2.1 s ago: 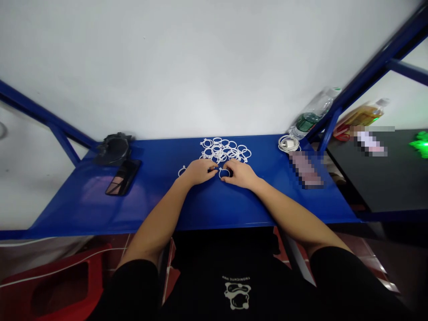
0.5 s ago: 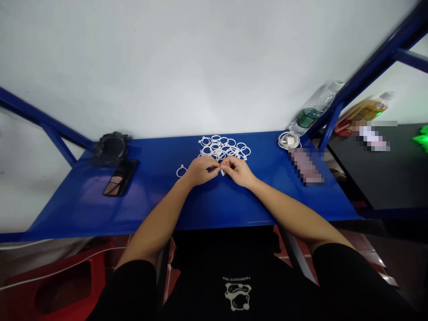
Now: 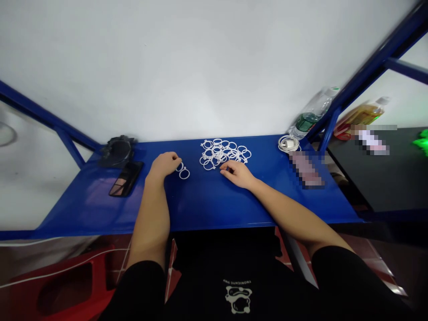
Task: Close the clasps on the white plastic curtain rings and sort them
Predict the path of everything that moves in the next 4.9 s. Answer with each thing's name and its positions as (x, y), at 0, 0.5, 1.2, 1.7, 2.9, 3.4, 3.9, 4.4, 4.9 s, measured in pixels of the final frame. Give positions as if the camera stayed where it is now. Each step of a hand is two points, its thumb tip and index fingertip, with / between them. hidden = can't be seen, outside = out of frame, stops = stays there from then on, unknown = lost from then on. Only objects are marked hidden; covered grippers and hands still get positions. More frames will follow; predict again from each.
white plastic curtain ring: (209, 165) (210, 165) (219, 170) (217, 172) hidden hidden (186, 168) stops
white plastic curtain ring: hidden hidden hidden hidden hidden (224, 163) (225, 172) stops
left hand: (181, 157)/(177, 161) (213, 168)/(215, 164) (222, 167)/(222, 168) (216, 166)/(215, 168) (206, 160)/(205, 161) (216, 162)/(217, 162) (220, 166)/(224, 167) stops

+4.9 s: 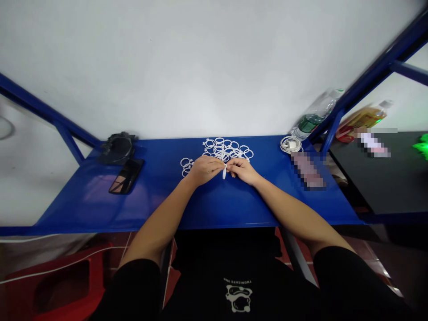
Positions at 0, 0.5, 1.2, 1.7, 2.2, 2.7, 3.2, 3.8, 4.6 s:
white plastic curtain ring: (224, 173) (227, 175) (228, 177) (211, 159) (183, 161) stops
white plastic curtain ring: hidden (206, 157) (206, 157) (206, 157) (206, 157) (207, 157) (206, 157) (222, 168) (191, 157)
left hand: (223, 167)/(225, 169) (225, 169)/(226, 172) (226, 170)/(226, 173) (207, 156)/(207, 156) (185, 157)/(177, 161) (209, 161)/(212, 157) (208, 160)/(210, 160) (224, 167)/(222, 168) (196, 154)/(198, 153)
right hand: (225, 167)/(227, 169) (228, 170)/(228, 170) (229, 171)/(229, 172) (221, 173)/(220, 172) (221, 177)/(218, 177) (221, 177)/(219, 177) (222, 174)/(218, 172) (224, 168)/(223, 170) (223, 171)/(218, 161)

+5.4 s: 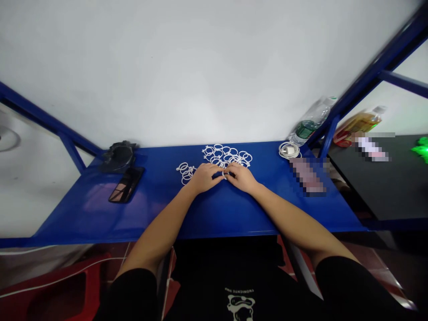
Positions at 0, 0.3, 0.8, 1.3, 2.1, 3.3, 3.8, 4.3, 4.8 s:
left hand: (223, 176)/(225, 172) (226, 174)/(227, 169) (224, 173)/(228, 170) (223, 172)/(226, 169) (221, 174)/(224, 163) (221, 176)/(224, 171) (223, 174)/(227, 163) (222, 170)/(224, 173) (222, 170)/(222, 172)
right hand: (226, 174)/(223, 174) (224, 175)/(226, 173) (227, 174)/(223, 175) (224, 174)/(224, 172) (223, 175)/(227, 175) (231, 168)/(226, 165) (226, 174)/(223, 162) (226, 181)/(220, 165) (224, 175)/(220, 168)

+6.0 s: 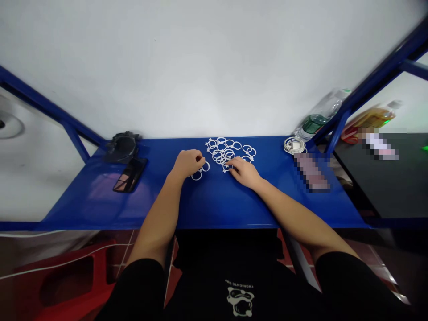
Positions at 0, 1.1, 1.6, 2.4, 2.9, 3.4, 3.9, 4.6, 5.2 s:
white plastic curtain ring: (227, 167) (227, 168) (228, 168) (206, 169) hidden hidden hidden hidden hidden
white plastic curtain ring: hidden hidden hidden (246, 161) (235, 160) (229, 168) (232, 170) (204, 164) hidden
white plastic curtain ring: hidden hidden hidden hidden hidden hidden hidden (245, 161) (233, 163)
left hand: (202, 158)/(200, 162) (226, 166)/(226, 167) (225, 166)/(226, 167) (203, 164)/(204, 166) (216, 159)/(216, 158) (227, 166)/(229, 166) (227, 166)/(229, 167) (200, 159)/(198, 163) (225, 162)/(227, 157)
right hand: (231, 168)/(224, 165) (227, 166)/(225, 166) (228, 167)/(226, 167) (254, 157)/(246, 154) (236, 160)/(232, 157) (228, 167)/(227, 167) (231, 162)/(232, 165) (244, 161)/(244, 159) (237, 160)/(236, 160)

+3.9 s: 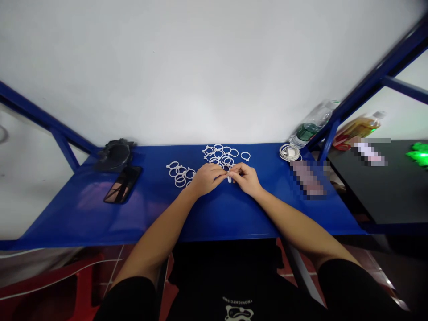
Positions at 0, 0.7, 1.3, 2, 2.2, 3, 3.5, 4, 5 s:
white plastic curtain ring: (229, 177) (201, 171) hidden hidden hidden hidden hidden hidden hidden
white plastic curtain ring: hidden (242, 168) (230, 170) (229, 175) (230, 177) (203, 170) hidden hidden hidden
white plastic curtain ring: hidden hidden hidden hidden hidden hidden (229, 176) (225, 174) (206, 170)
white plastic curtain ring: (245, 156) (245, 156) (245, 156) (245, 156) (245, 156) (243, 168) hidden hidden (238, 166)
left hand: (225, 174)/(226, 175) (197, 167)/(195, 170) (222, 170)/(224, 165) (229, 175)/(228, 176) (228, 175)/(227, 176) (200, 166)/(202, 167) (226, 174)/(228, 173) (226, 175)/(226, 174) (213, 169)/(211, 169)
right hand: (229, 170)/(230, 172) (242, 168)/(241, 166) (235, 167)/(233, 168) (228, 174)/(229, 175) (228, 174)/(228, 176) (251, 162)/(244, 158) (228, 174)/(224, 173) (225, 175)/(225, 174) (246, 168)/(245, 168)

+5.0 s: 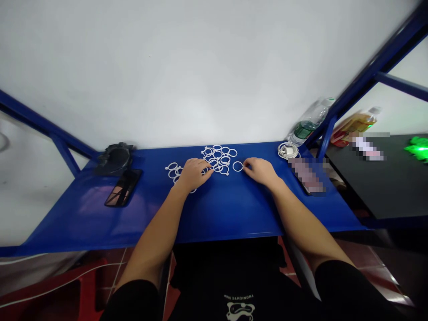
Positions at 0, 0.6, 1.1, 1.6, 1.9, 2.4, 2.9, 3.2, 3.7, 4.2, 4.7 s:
white plastic curtain ring: (237, 166) (223, 178) (225, 178) (225, 179) (223, 180) (209, 183) hidden hidden hidden hidden hidden
white plastic curtain ring: hidden hidden hidden hidden hidden (224, 171) (227, 179) (227, 176) (225, 178) (211, 182) (214, 183)
white plastic curtain ring: hidden hidden hidden hidden hidden (225, 161) (225, 161) (225, 161) (225, 161) (225, 160) (225, 173)
left hand: (212, 170)/(211, 170) (225, 177)/(227, 174) (226, 176)/(226, 175) (224, 177)/(226, 177) (222, 177)/(223, 178) (208, 173)/(211, 174) (225, 176)/(224, 176) (224, 174)/(223, 174) (225, 177)/(224, 180) (214, 175)/(213, 174) (214, 175)/(218, 173)
right hand: (245, 168)/(244, 168) (228, 177)/(225, 176) (228, 176)/(225, 176) (227, 177)/(225, 178) (226, 177)/(222, 176) (229, 178)/(225, 174) (225, 175)/(225, 177) (225, 174)/(225, 174) (225, 177)/(226, 180) (231, 172)/(226, 163) (229, 175)/(225, 171)

